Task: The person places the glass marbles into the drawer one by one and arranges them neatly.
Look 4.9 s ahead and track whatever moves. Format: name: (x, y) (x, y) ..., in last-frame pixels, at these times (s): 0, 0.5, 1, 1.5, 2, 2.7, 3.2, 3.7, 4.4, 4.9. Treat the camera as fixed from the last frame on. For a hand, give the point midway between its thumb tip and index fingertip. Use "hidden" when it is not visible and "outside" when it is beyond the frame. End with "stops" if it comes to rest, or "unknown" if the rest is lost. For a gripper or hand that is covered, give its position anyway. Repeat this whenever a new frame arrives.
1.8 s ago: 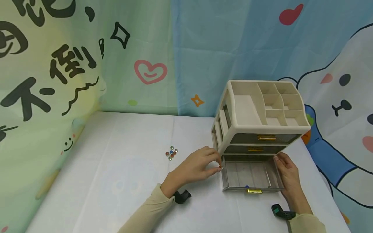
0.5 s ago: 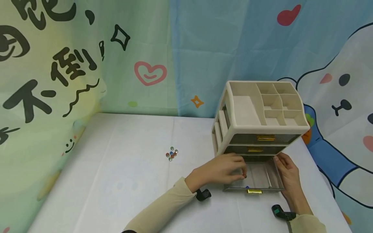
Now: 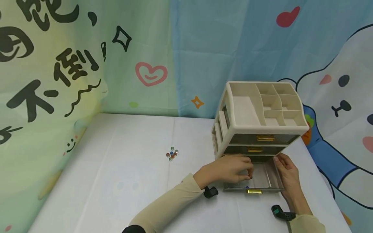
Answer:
red-orange glass marble: (250, 177) (250, 180) (249, 183) hidden hidden (254, 187) stops
left hand: (252, 176) (253, 180) (251, 182) (249, 183) (248, 183) (251, 180) (250, 177) (241, 169) (220, 160) (205, 159)

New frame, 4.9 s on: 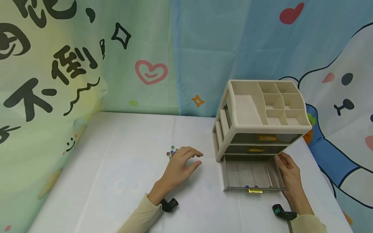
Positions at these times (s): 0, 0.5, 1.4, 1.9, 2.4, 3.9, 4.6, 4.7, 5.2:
orange glass marble: (168, 154) (168, 154) (168, 154) (168, 153) (168, 154) (178, 155) (186, 159) (187, 158) (199, 165)
left hand: (206, 158) (192, 154) (174, 152) (174, 154) (174, 153) (185, 154) (191, 159) (192, 159) (203, 165)

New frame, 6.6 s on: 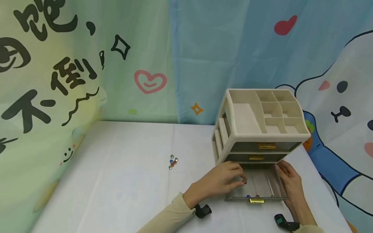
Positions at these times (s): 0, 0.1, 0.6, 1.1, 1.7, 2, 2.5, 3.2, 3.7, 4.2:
orange glass marble: (244, 181) (247, 181) (253, 181) (256, 184) (255, 188) hidden hidden hidden (253, 196) (253, 196)
left hand: (248, 180) (250, 180) (257, 181) (260, 183) (258, 187) (256, 190) (256, 193) (257, 195) (258, 190) (254, 183)

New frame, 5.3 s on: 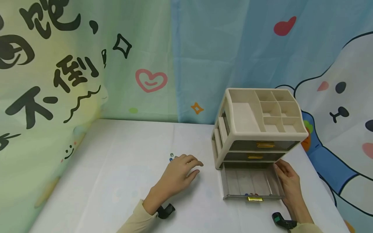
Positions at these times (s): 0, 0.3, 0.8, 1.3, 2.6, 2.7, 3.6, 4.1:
left hand: (205, 167) (193, 164) (180, 158) (179, 158) (174, 159) (174, 159) (174, 158) (180, 158)

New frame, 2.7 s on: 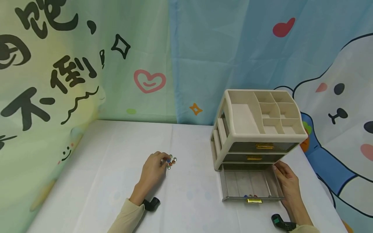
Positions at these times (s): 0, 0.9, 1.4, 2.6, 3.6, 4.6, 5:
blue glass marble: (169, 161) (168, 159) (173, 159) (194, 164) (220, 170) (242, 182) (243, 188)
left hand: (173, 160) (172, 159) (179, 159) (198, 164) (224, 169) (246, 181) (245, 186)

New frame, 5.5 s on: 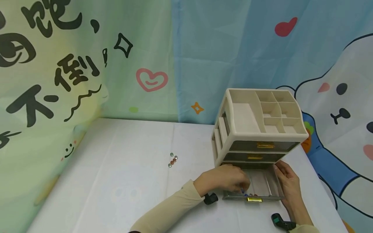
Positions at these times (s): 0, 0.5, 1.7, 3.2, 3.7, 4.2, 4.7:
left hand: (245, 191) (244, 193) (247, 188) (219, 162) (198, 159) (182, 160) (176, 162)

